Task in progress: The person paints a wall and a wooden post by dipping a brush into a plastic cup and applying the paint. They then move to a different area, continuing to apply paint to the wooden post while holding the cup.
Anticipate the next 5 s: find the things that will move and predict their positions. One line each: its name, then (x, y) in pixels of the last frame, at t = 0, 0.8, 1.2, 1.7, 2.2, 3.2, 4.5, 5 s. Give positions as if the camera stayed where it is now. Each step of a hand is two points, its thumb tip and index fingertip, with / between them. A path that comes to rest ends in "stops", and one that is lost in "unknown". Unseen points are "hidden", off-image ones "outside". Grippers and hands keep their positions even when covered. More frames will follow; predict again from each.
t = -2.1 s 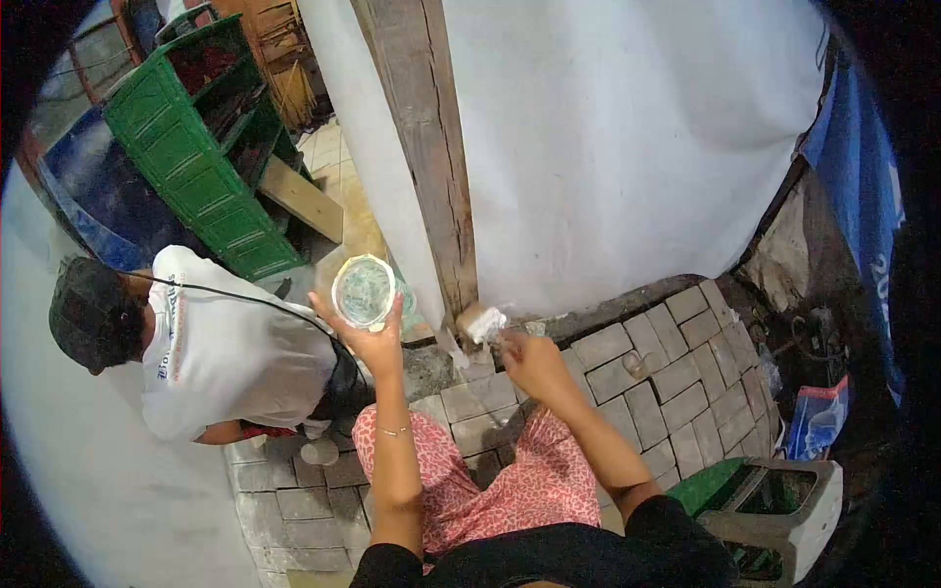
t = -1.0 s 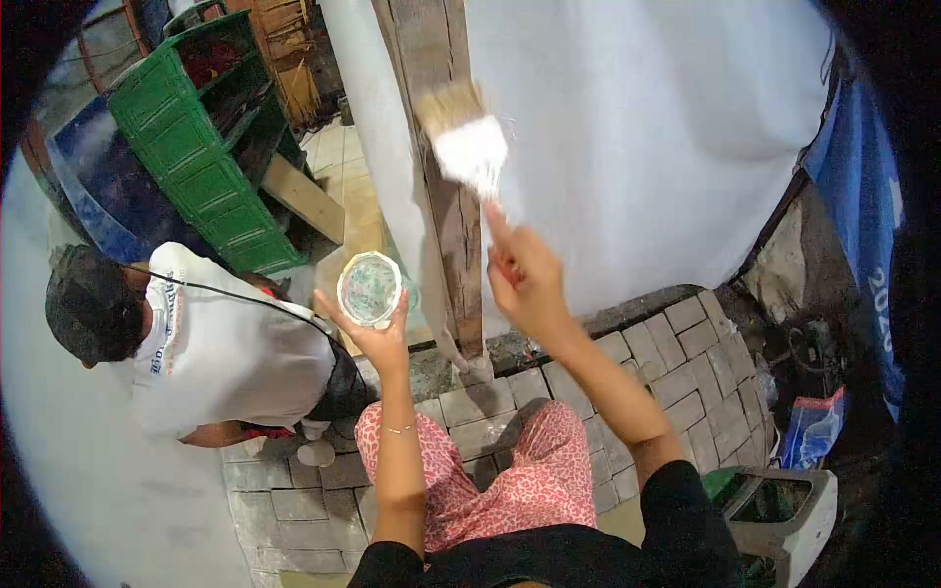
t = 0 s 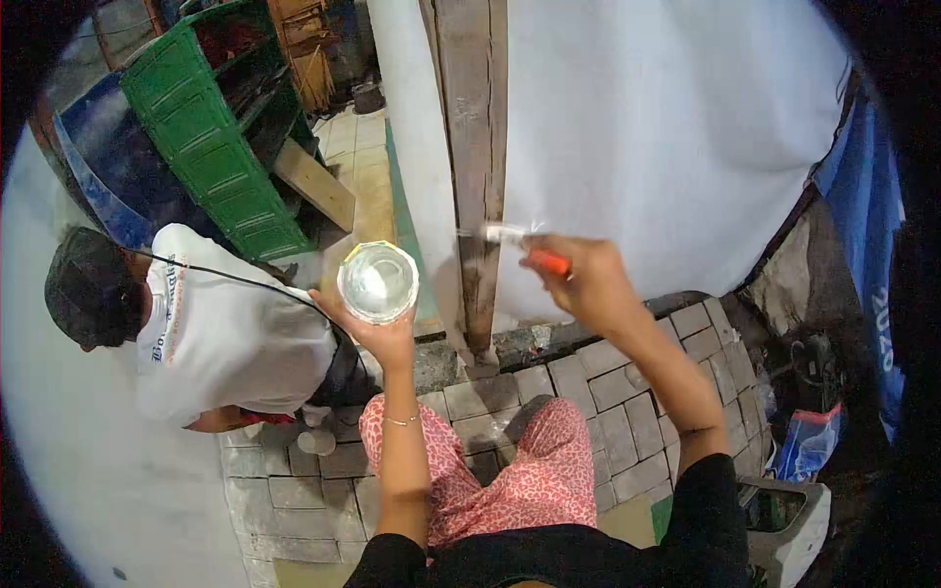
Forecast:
paintbrush with orange-tipped handle: (510, 238) (491, 273) (493, 311) (569, 61) (500, 281) (561, 117) (511, 273) (511, 263)
right hand: (537, 273)/(528, 250) (510, 333)/(504, 318) (515, 343)/(503, 327) (564, 137)/(556, 118) (512, 345)/(508, 339) (567, 210)/(560, 173) (529, 316)/(521, 303) (509, 328)/(500, 316)

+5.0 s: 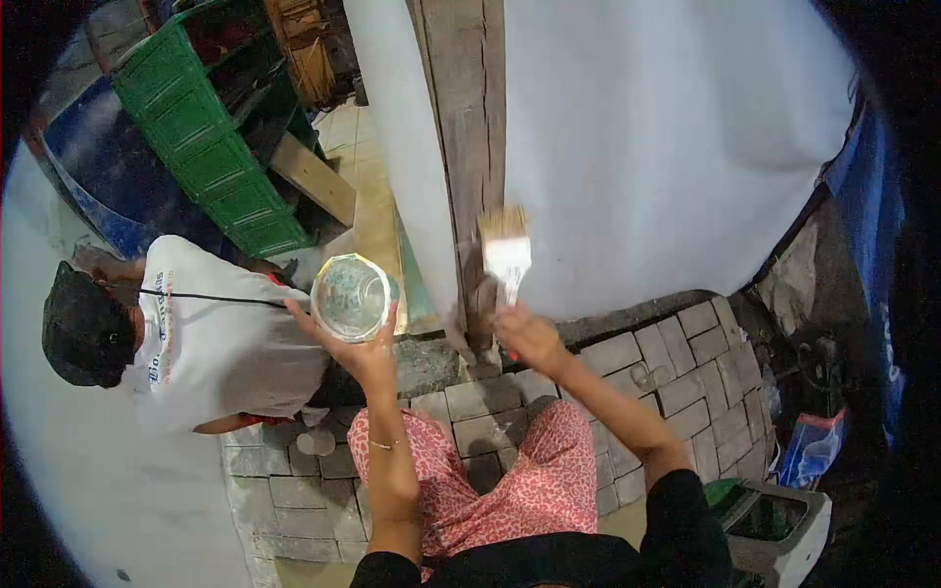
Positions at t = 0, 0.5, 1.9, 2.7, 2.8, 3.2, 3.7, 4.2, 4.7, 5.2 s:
paintbrush with orange-tipped handle: (509, 270) (489, 354) (496, 331) (488, 394) (483, 397) (486, 408) (490, 412) (487, 420) (491, 425) (489, 413)
left hand: (393, 306)/(289, 301) (395, 305)/(293, 297) (402, 305)/(299, 294) (411, 305)/(306, 291) (408, 305)/(305, 293) (409, 304)/(303, 292) (410, 305)/(305, 291) stops
right hand: (507, 340)/(497, 329) (489, 396)/(478, 385) (498, 384)/(488, 373) (502, 409)/(488, 400) (498, 411)/(488, 402) (488, 417)/(492, 408) (490, 423)/(496, 418) (494, 431)/(493, 423) (489, 429)/(494, 420) (499, 424)/(501, 421)

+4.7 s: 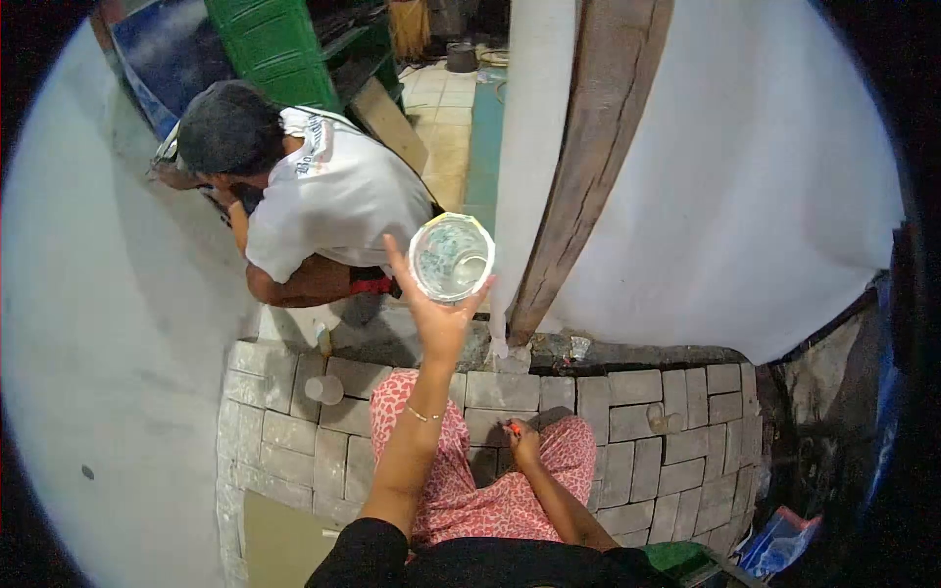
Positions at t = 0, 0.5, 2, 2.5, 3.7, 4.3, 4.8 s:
clear plastic cup: (451, 257) (450, 259) (469, 216) (441, 262) (456, 263) (447, 254) (449, 249)
paintbrush with orange-tipped handle: (507, 423) (509, 410) (672, 191) (548, 326) (599, 278) (527, 369) (542, 338)
left hand: (491, 283)/(386, 237) (491, 280)/(392, 238) (496, 239)/(382, 206) (469, 276)/(387, 251) (478, 268)/(413, 243) (462, 254)/(396, 241) (463, 248)/(398, 236)
right hand: (505, 427)/(512, 419) (515, 424)/(518, 422) (654, 278)/(661, 268) (543, 374)/(539, 362) (587, 346)/(586, 332) (524, 400)/(519, 388) (553, 360)/(541, 346)

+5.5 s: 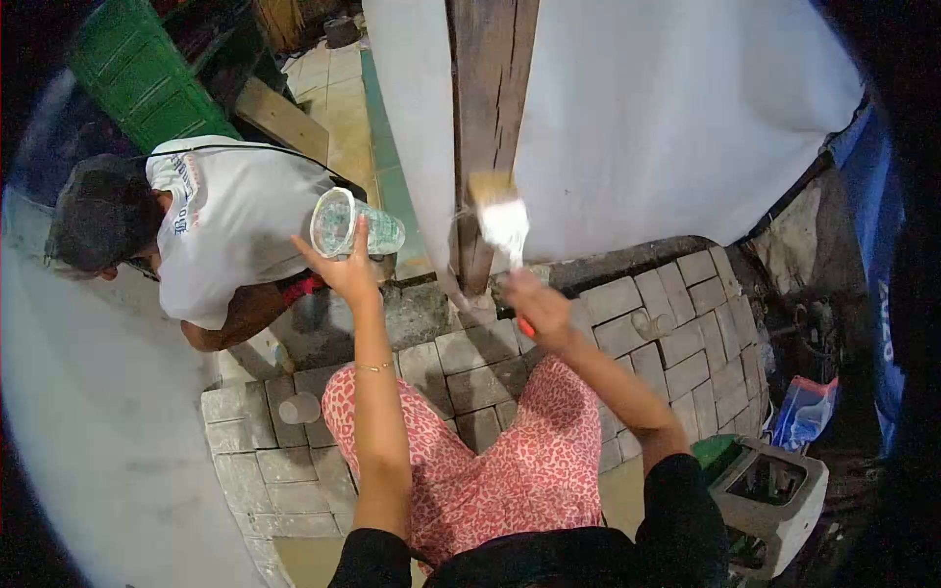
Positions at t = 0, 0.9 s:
clear plastic cup: (354, 226) (314, 237)
paintbrush with orange-tipped handle: (507, 238) (481, 315)
left hand: (363, 219)/(297, 233) (309, 232)/(261, 252)
right hand: (518, 304)/(509, 293) (485, 341)/(475, 328)

